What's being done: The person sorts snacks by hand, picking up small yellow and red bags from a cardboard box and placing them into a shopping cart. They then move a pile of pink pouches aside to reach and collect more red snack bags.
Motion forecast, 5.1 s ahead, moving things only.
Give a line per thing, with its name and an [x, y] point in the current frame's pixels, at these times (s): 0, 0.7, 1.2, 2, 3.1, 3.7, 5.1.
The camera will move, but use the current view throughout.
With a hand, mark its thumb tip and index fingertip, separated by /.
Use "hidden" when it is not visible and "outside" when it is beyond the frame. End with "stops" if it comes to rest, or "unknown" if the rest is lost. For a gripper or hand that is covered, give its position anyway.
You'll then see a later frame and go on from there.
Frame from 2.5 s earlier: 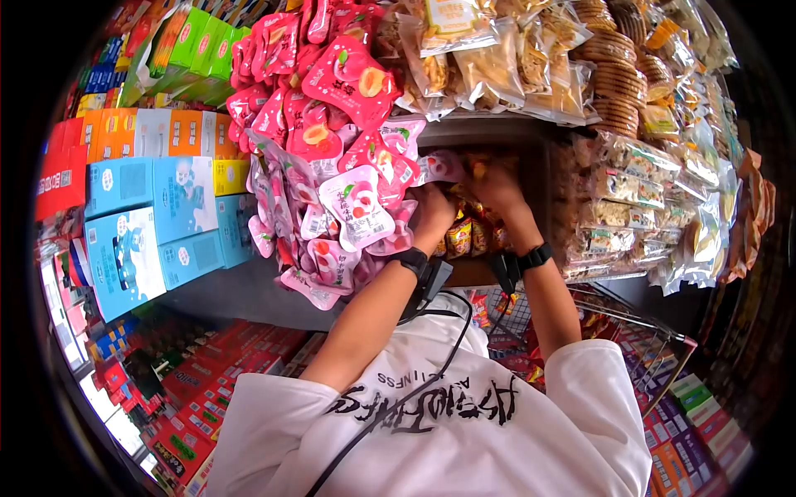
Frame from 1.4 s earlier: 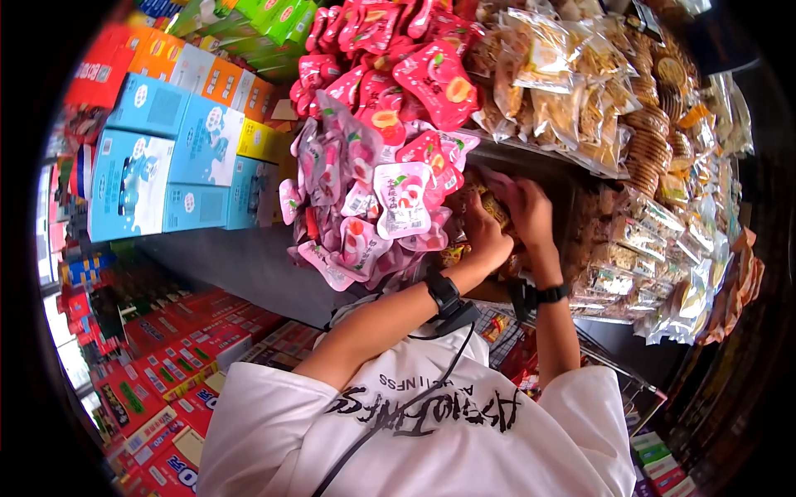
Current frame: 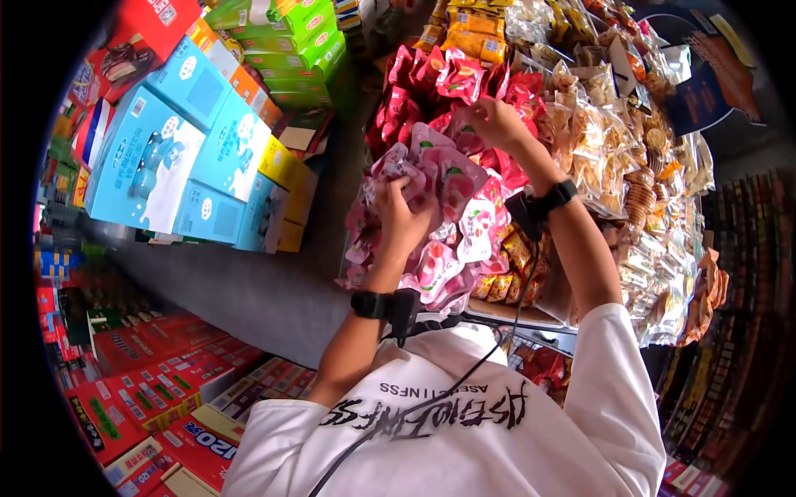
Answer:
pink peach jelly pouch: [464, 129] [448, 182] stops
bunch of red jelly pouches: hidden [544, 272] [537, 258] [524, 223] [542, 231] [502, 91] [485, 112]
left hand: [428, 200]/[406, 179] [434, 193]/[412, 173] [423, 179]/[402, 166] [421, 180]/[399, 172] [422, 180]/[405, 171] [421, 179]/[403, 168] [515, 206]/[515, 194]
right hand: [464, 115]/[470, 118] [520, 240]/[538, 241] [529, 262]/[549, 250] [511, 226]/[514, 222] [549, 245]/[559, 239] [514, 101]/[516, 100] [504, 254]/[524, 234]

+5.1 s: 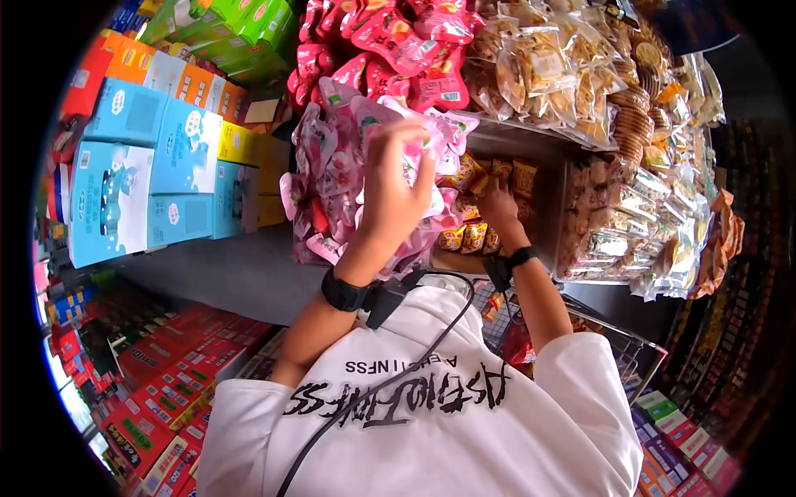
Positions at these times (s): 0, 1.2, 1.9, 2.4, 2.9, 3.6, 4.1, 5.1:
left hand: [430, 153]/[425, 138] [497, 233]/[490, 216] [492, 217]/[489, 207] [487, 176]/[490, 171] [488, 178]/[485, 171] [489, 181]/[485, 174] [486, 179]/[483, 172] [487, 183]/[486, 178]
right hand: [475, 198]/[496, 173] [510, 178]/[514, 171] [483, 178]/[498, 173] [457, 209]/[493, 201] [451, 208]/[473, 191] [454, 236]/[470, 188] [501, 224]/[504, 195] [479, 223]/[501, 200]

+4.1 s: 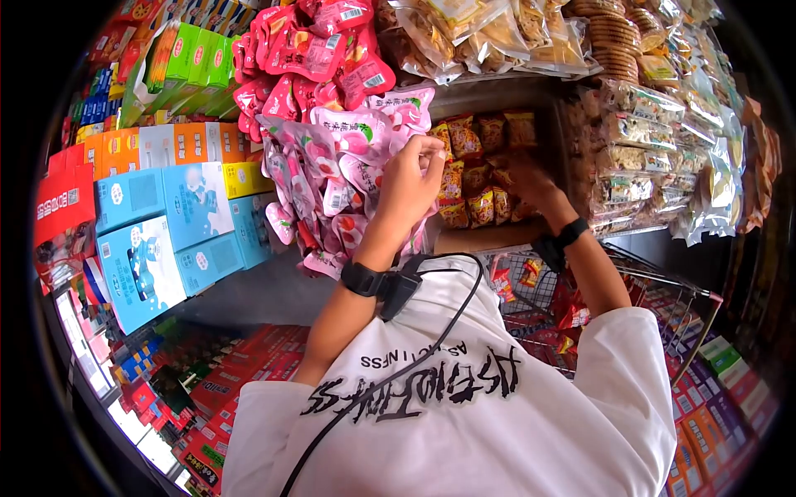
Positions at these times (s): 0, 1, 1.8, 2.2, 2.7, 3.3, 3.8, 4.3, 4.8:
left hand: [443, 154]/[440, 146] [448, 158]/[448, 152] [439, 198]/[439, 189] [446, 216]/[445, 208] [454, 219]/[452, 210] [455, 214]/[452, 205] [463, 214]/[460, 205] [504, 198]/[493, 180] [493, 219]/[487, 200]
right hand: [504, 189]/[500, 156] [477, 194]/[496, 163] [478, 168]/[493, 173] [487, 164]/[505, 169] [466, 181]/[482, 163] [510, 132]/[513, 120] [486, 137]/[503, 123] [511, 136]/[521, 131] [518, 124]/[520, 118]

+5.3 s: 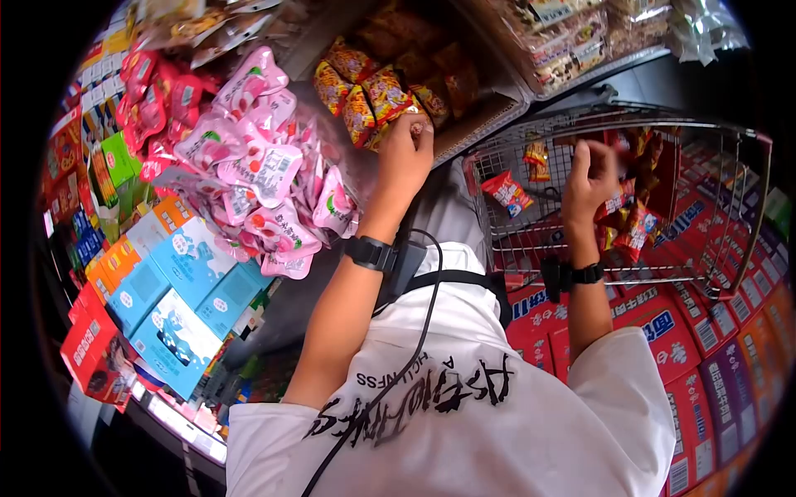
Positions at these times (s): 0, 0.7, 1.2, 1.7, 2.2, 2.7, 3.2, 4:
small yellow and red snack bag: [537, 152] [537, 152] [545, 137] [552, 134] [575, 184] [399, 73] [439, 39] [432, 44]
left hand: [429, 125]/[421, 118] [425, 131]/[422, 128] [424, 132]/[425, 128] [423, 133]/[425, 130] [434, 130]/[428, 124] [379, 76]/[382, 66] [398, 79]/[367, 60] [396, 64]/[391, 52]
right hand: [582, 143]/[581, 143] [521, 149]/[534, 158] [539, 146]/[554, 141] [548, 140]/[556, 132] [552, 194]/[560, 189] [403, 82]/[402, 81] [440, 49]/[449, 42] [430, 51]/[431, 31]

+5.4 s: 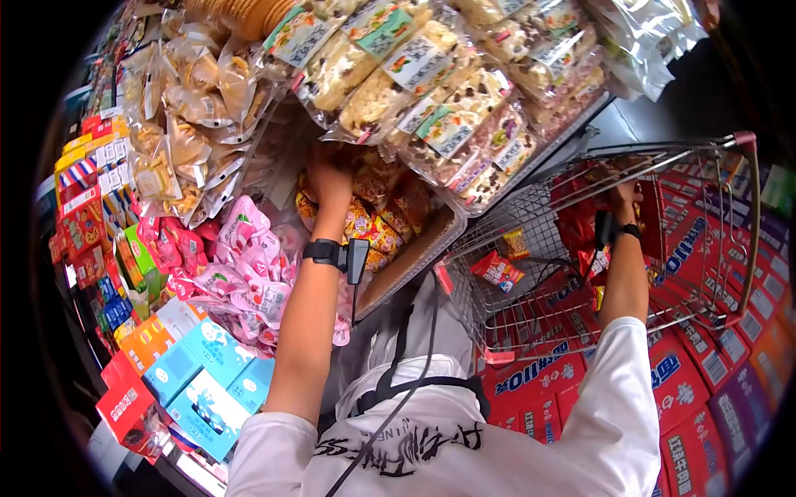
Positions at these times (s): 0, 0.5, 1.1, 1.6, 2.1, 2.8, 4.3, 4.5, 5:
bunch of yellow and red snack bags: [618, 184] [607, 176] [610, 182] [614, 234] [419, 273] [408, 261] [407, 262] [413, 255] [391, 274]
left hand: [348, 152]/[332, 144] [332, 169]/[318, 159] [334, 168]/[313, 159] [335, 178]/[319, 170] [375, 346]/[376, 281] [314, 148]/[318, 127] [366, 195]/[367, 177] [366, 205]/[354, 181] [384, 222]/[385, 217]
right hand: [607, 170]/[616, 167] [611, 171]/[613, 170] [610, 177]/[610, 175] [613, 238]/[618, 232] [414, 316]/[423, 284] [410, 253]/[406, 234] [426, 260]/[406, 236] [433, 248]/[412, 228] [420, 249]/[384, 250]

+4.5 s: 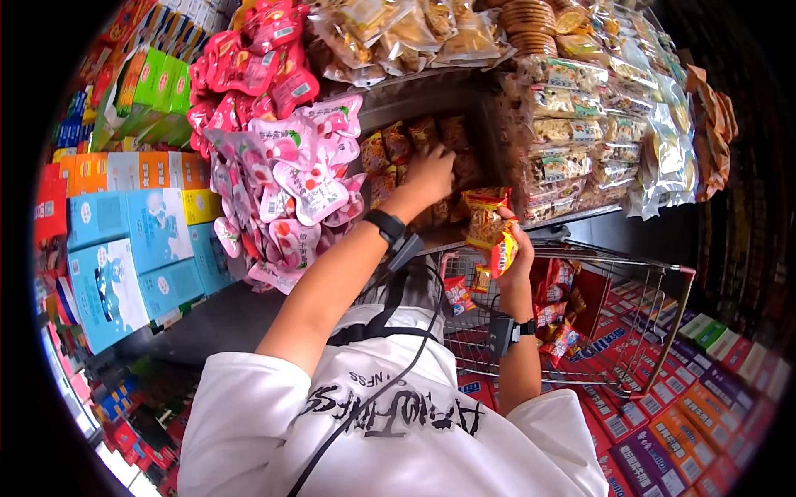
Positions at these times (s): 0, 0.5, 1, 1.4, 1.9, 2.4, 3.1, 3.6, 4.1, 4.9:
bunch of yellow and red snack bags: [491, 226] [488, 227] [480, 199] [490, 209] [466, 189] [467, 181] [459, 201] [449, 217] [460, 200] [461, 180]
left hand: [448, 177]/[450, 156] [447, 198]/[441, 196] [441, 191]/[436, 178] [418, 202]/[436, 197] [426, 202]/[434, 186] [442, 151]/[434, 163] [439, 182]/[424, 167] [417, 185]/[422, 176] [416, 203]/[408, 197] [407, 205]/[395, 178]
right hand: [516, 227]/[497, 210] [529, 219]/[503, 207] [515, 180]/[482, 171] [520, 192]/[497, 177] [475, 167]/[463, 170] [482, 162]/[465, 161] [478, 176]/[472, 180] [453, 220]/[457, 211] [474, 200]/[469, 183] [463, 190]/[475, 171]

